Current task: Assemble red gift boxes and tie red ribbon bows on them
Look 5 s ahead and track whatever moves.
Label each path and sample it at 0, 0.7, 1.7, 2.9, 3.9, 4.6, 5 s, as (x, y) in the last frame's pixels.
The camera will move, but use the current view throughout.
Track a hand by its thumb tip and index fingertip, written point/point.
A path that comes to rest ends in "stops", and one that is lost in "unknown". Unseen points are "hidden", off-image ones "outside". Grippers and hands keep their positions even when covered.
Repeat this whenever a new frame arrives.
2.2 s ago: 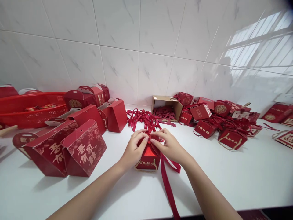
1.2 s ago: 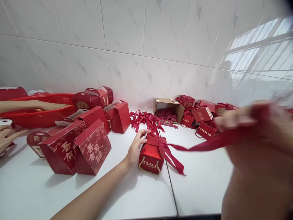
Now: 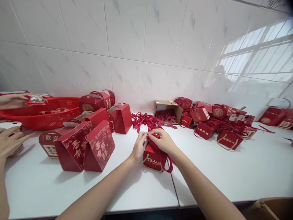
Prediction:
red gift box with gold rope handles: (155, 156) (156, 157) (159, 160) stops
red satin ribbon: (163, 153) (160, 152) (164, 140) (165, 136) (173, 121) (165, 129) (157, 146)
left hand: (147, 133)/(147, 137) (150, 133)/(149, 136) (144, 133)/(138, 137) (154, 105)/(152, 104) (170, 113)/(167, 105) (140, 126)/(142, 119) (140, 142)/(140, 142)
right hand: (149, 135)/(149, 138) (152, 134)/(152, 136) (186, 148)/(189, 150) (195, 106)/(190, 105) (181, 108)/(175, 114) (201, 129)/(197, 133) (193, 147)/(191, 143)

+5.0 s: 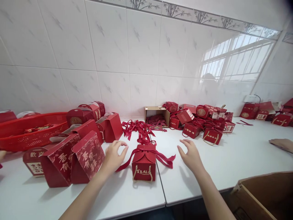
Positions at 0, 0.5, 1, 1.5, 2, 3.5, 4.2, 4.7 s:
red gift box with gold rope handles: (144, 164) (144, 164) (150, 164) (151, 169) stops
red satin ribbon: (145, 150) (146, 150) (146, 153) (150, 149) (152, 152) (151, 153) (151, 153) (146, 152)
left hand: (128, 149)/(128, 149) (143, 148)/(134, 151) (141, 160)/(139, 164) (144, 154)/(151, 156) (149, 156)/(155, 157) (136, 152)/(137, 153) (136, 150)/(137, 150) (142, 154)/(142, 156)
right hand: (177, 147)/(176, 144) (153, 146)/(156, 142) (163, 149)/(166, 155) (149, 153)/(149, 158) (156, 158)/(157, 158) (164, 157)/(165, 157) (164, 153)/(162, 145) (148, 155)/(147, 155)

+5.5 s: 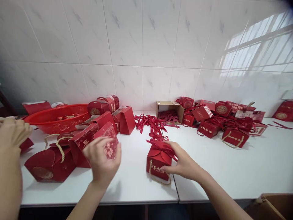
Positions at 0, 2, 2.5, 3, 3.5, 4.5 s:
red gift box with gold rope handles: (159, 161) (205, 130) stops
red satin ribbon: (161, 146) (210, 126) (210, 126) (210, 126) (210, 126) hidden
red floral gift box with gold characters: (105, 139) hidden hidden hidden (148, 123) (150, 117)
short red handle strap: hidden hidden hidden (174, 124) (173, 124) (165, 111)
right hand: (164, 167)/(164, 141) (166, 114)/(168, 113) (160, 116)/(161, 115) (172, 120)/(174, 119) (174, 122)/(175, 122) (168, 116)/(168, 111)

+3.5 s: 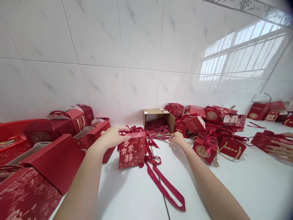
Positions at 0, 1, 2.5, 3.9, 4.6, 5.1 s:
red floral gift box with gold characters: (132, 150) (130, 168) hidden hidden (157, 160) (162, 170)
short red handle strap: (166, 140) (159, 151) (157, 137) (151, 159) (148, 161) (155, 183)
left hand: (131, 134)/(130, 132) (154, 163)/(158, 160) (155, 143)/(154, 144) unknown
right hand: (167, 137)/(168, 137) (166, 160)/(167, 156) (161, 147)/(159, 145) (175, 146)/(178, 144) (166, 150)/(168, 147) (164, 151)/(167, 149)

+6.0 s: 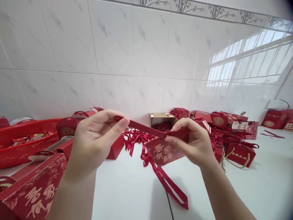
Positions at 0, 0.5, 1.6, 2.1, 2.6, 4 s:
red floral gift box with gold characters: (167, 149) (168, 144) (164, 139) (165, 134) (163, 141) (225, 113)
short red handle strap: (146, 128) (150, 153) (159, 159) (161, 165) (161, 141) hidden
plain red gift box: (116, 147) (116, 147) (116, 147) (116, 147) (116, 147) (115, 139)
left hand: (131, 119)/(129, 121) (150, 144)/(163, 137) (161, 155)/(173, 150) (162, 148)/(177, 151) (161, 143)/(162, 126) (118, 130)/(109, 123)
right hand: (167, 137)/(175, 132) (168, 156)/(177, 158) (174, 151)/(185, 153) (177, 146)/(184, 152) (173, 143)/(184, 146) (198, 114)/(210, 103)

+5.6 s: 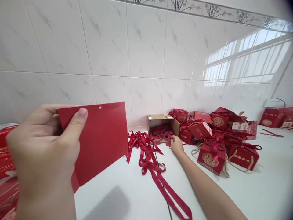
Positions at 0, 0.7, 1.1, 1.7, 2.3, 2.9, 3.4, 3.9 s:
plain red gift box: hidden hidden hidden hidden (138, 209) outside outside (132, 167)
short red handle strap: (169, 142) (169, 142) (167, 139) (164, 131) (160, 147) (162, 147) (166, 147) (241, 163)
right hand: (169, 138)/(170, 136) (167, 134)/(169, 132) (169, 133)/(170, 131) (169, 126)/(167, 124) (181, 143)/(171, 151) (179, 148)/(160, 157) (178, 145)/(163, 156) (228, 152)/(232, 151)

